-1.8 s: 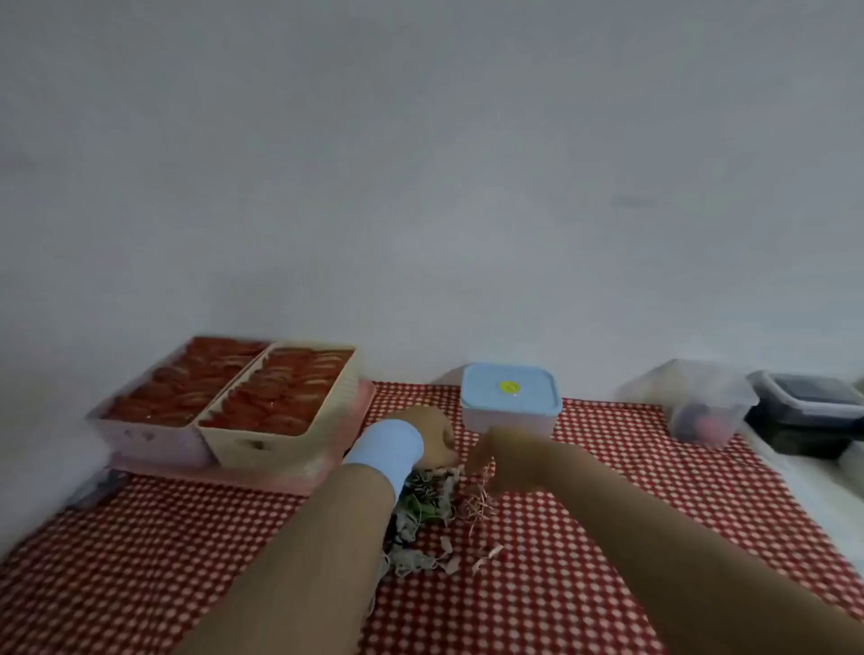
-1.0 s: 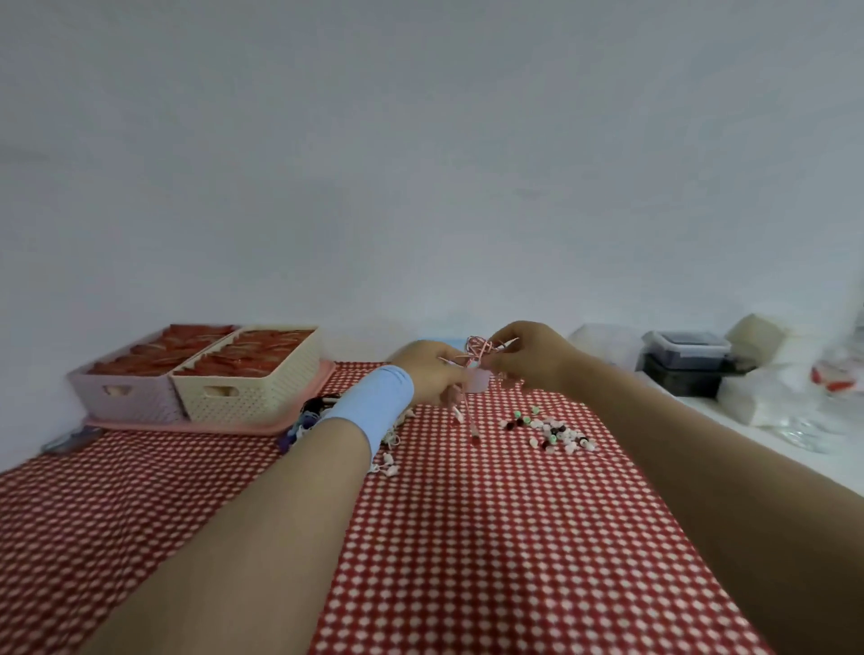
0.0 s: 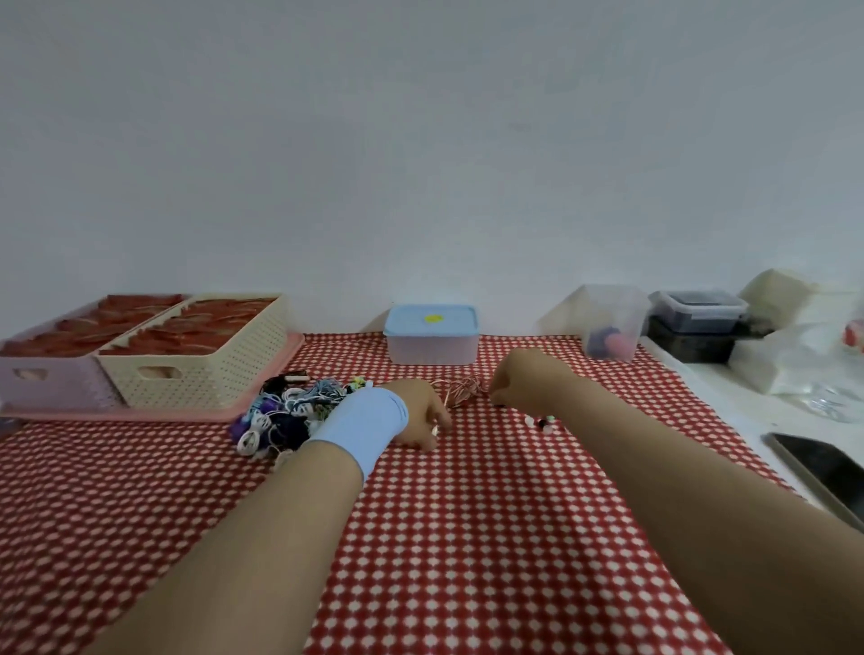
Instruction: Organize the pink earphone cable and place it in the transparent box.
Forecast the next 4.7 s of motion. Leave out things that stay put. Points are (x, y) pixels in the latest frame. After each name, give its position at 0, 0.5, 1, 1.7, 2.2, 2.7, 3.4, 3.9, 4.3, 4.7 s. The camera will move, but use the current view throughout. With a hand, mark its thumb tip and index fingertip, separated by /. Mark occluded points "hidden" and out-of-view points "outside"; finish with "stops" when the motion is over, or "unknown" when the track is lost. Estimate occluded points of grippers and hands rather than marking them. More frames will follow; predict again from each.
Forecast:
left hand: (437, 442)/(451, 426) (467, 363)/(471, 375) (460, 369)/(477, 366) (467, 365)/(479, 368) (468, 366)/(481, 372) (471, 370)/(485, 375) (470, 370)/(477, 374) (476, 382)/(487, 392) (475, 379)/(486, 386) (473, 375)/(481, 379)
right hand: (491, 396)/(487, 394) (493, 392)/(487, 389) (494, 378)/(492, 374) (483, 372)/(470, 367) (481, 371)/(468, 367) (486, 372)/(473, 370) (482, 374)/(476, 372) (484, 388)/(477, 392) (483, 386)/(480, 388) (486, 382)/(478, 376)

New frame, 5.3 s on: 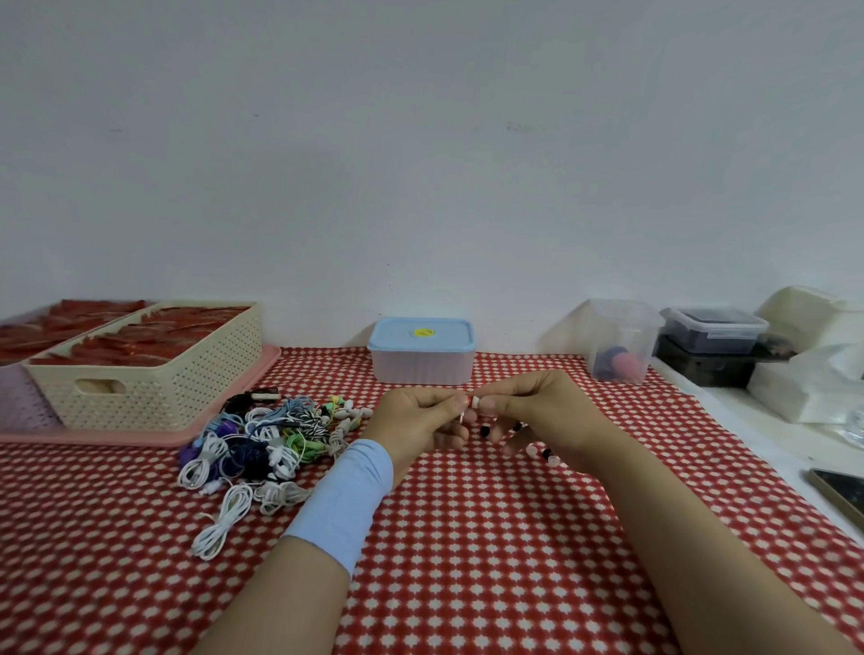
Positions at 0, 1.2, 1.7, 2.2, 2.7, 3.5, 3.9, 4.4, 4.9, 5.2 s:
left hand: (465, 401)/(473, 403) (472, 399)/(478, 394) (469, 402)/(473, 388) (468, 400)/(476, 389) (471, 399)/(482, 391) (474, 392)/(485, 390) (471, 390)/(479, 381) (465, 397)/(473, 384) (468, 411)/(473, 394) (462, 407)/(473, 399)
right hand: (482, 405)/(472, 398) (485, 398)/(477, 390) (481, 397)/(474, 395) (486, 392)/(476, 399) (483, 396)/(475, 398) (482, 393)/(484, 393) (484, 388)/(474, 393) (497, 391)/(495, 391) (504, 410)/(503, 401) (504, 413)/(502, 410)

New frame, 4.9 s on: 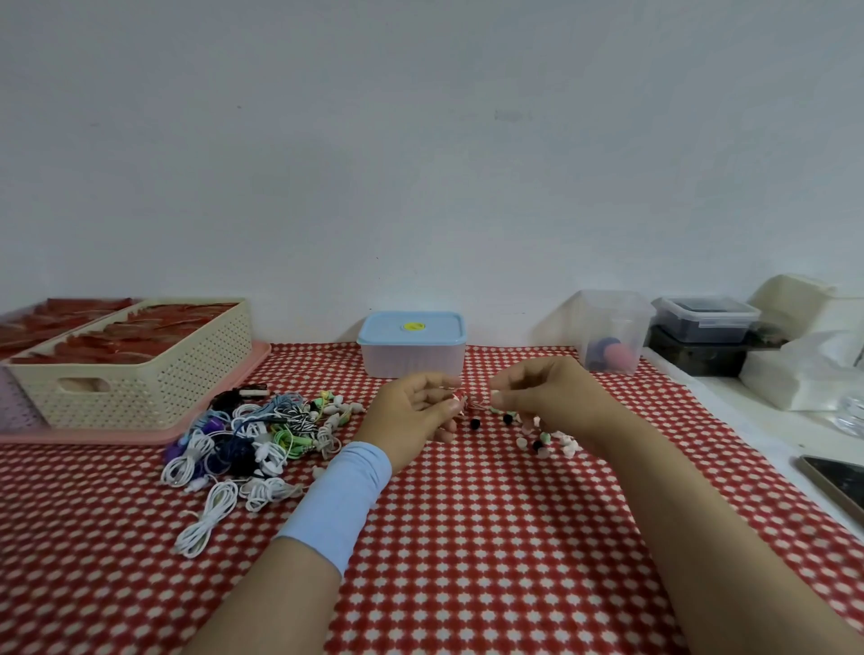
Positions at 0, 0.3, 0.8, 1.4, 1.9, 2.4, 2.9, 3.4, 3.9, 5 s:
left hand: (457, 404)/(461, 387) (450, 400)/(461, 392) (458, 415)/(471, 406) (462, 403)/(475, 396) (461, 391)/(473, 391) (461, 393)/(476, 394) (464, 389)/(477, 392) (463, 393)/(476, 393) (466, 396)/(481, 390) (468, 399)/(469, 395)
right hand: (492, 402)/(492, 394) (493, 406)/(490, 402) (510, 411)/(502, 405) (495, 383)/(486, 385) (479, 383)/(465, 388) (476, 382)/(462, 390) (481, 380)/(464, 384) (480, 386)/(467, 388) (482, 392)/(469, 392) (474, 397)/(469, 387)

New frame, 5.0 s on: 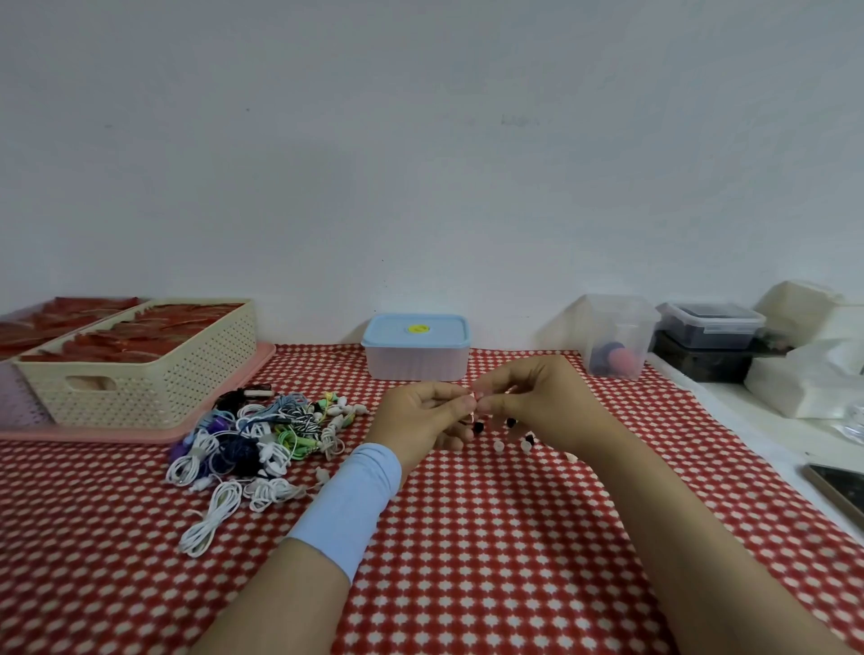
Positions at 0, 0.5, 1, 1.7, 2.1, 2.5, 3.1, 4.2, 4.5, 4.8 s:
pink earphone cable: (474, 408) (471, 404) (470, 405) (468, 415) (455, 421) (440, 411) (451, 432) (460, 426) stops
left hand: (472, 402)/(474, 398) (467, 403)/(473, 388) (465, 384)/(474, 371) (454, 381)/(463, 366) (407, 374)/(409, 360) (403, 383)/(405, 373) (402, 425)/(421, 425) (450, 392)/(466, 382) (458, 398)/(468, 389) (459, 404)/(470, 402)
right hand: (479, 400)/(474, 390) (477, 398)/(471, 380) (478, 376)/(465, 389) (480, 387)/(479, 349) (480, 410)/(470, 386) (437, 417)/(443, 395) (539, 419)/(523, 414) (472, 388)/(462, 384) (472, 388)/(458, 385) (472, 396)/(460, 393)

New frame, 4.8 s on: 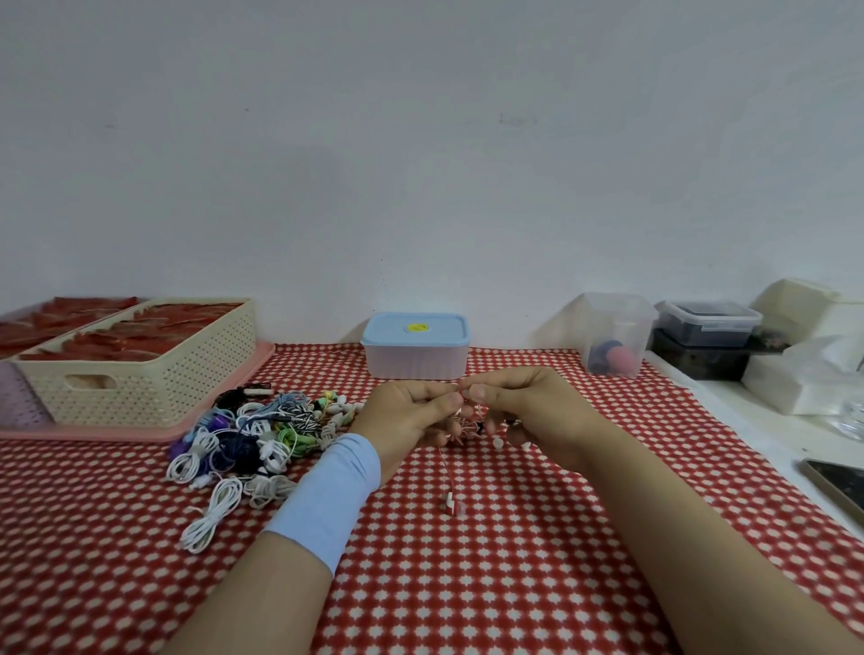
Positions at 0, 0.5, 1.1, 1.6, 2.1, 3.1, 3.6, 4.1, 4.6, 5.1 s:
left hand: (459, 401)/(469, 399) (458, 410)/(464, 405) (458, 401)/(457, 391) (462, 423)/(464, 416) (463, 413)/(460, 403) (463, 406)/(469, 403) (463, 398)/(473, 398) (462, 402)/(464, 402) (456, 409)/(460, 395) (448, 421)/(455, 398)
right hand: (472, 393)/(460, 390) (467, 399)/(461, 399) (469, 391)/(463, 389) (469, 420)/(459, 420) (471, 403)/(466, 404) (471, 397)/(460, 402) (473, 385)/(460, 394) (468, 404)/(460, 386) (465, 404)/(464, 385) (459, 407)/(452, 408)

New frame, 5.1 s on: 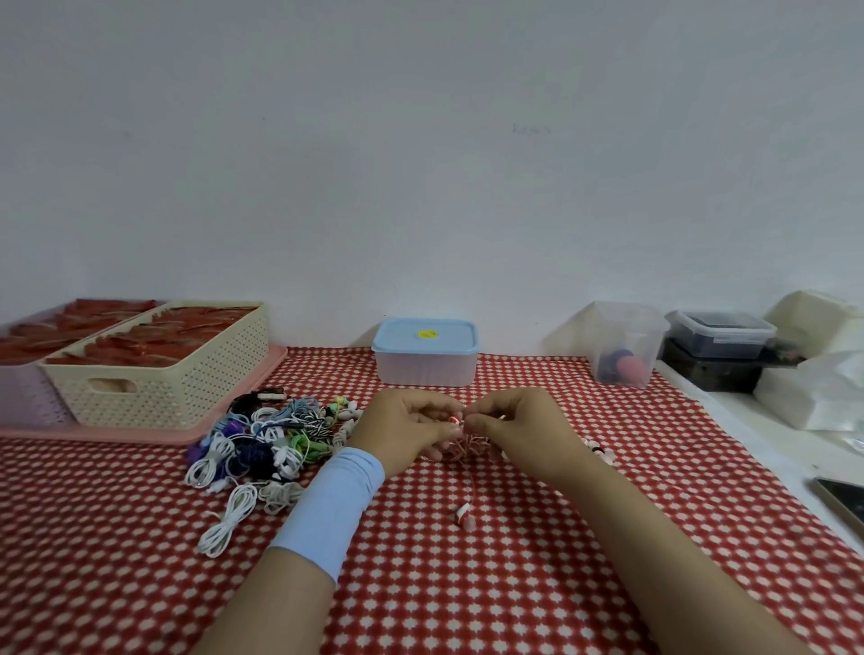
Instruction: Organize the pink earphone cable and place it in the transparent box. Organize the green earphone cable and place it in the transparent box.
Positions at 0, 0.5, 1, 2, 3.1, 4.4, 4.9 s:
pink earphone cable: (466, 443) (459, 446) (459, 446) (459, 446) (452, 436) (403, 348) hidden
light blue box lid: (427, 335) (427, 335) (424, 331) (480, 303) (547, 384) stops
left hand: (457, 433)/(464, 410) (450, 413)/(449, 387) (398, 335)/(393, 320) (443, 318)/(432, 306) (463, 457)/(440, 445) (387, 332)/(396, 315) (325, 407)/(318, 408)
right hand: (469, 418)/(461, 419) (473, 390)/(465, 390) (428, 358)/(447, 326) (487, 329)/(488, 317) (459, 437)/(458, 423) (403, 335)/(410, 330) (351, 378)/(328, 375)

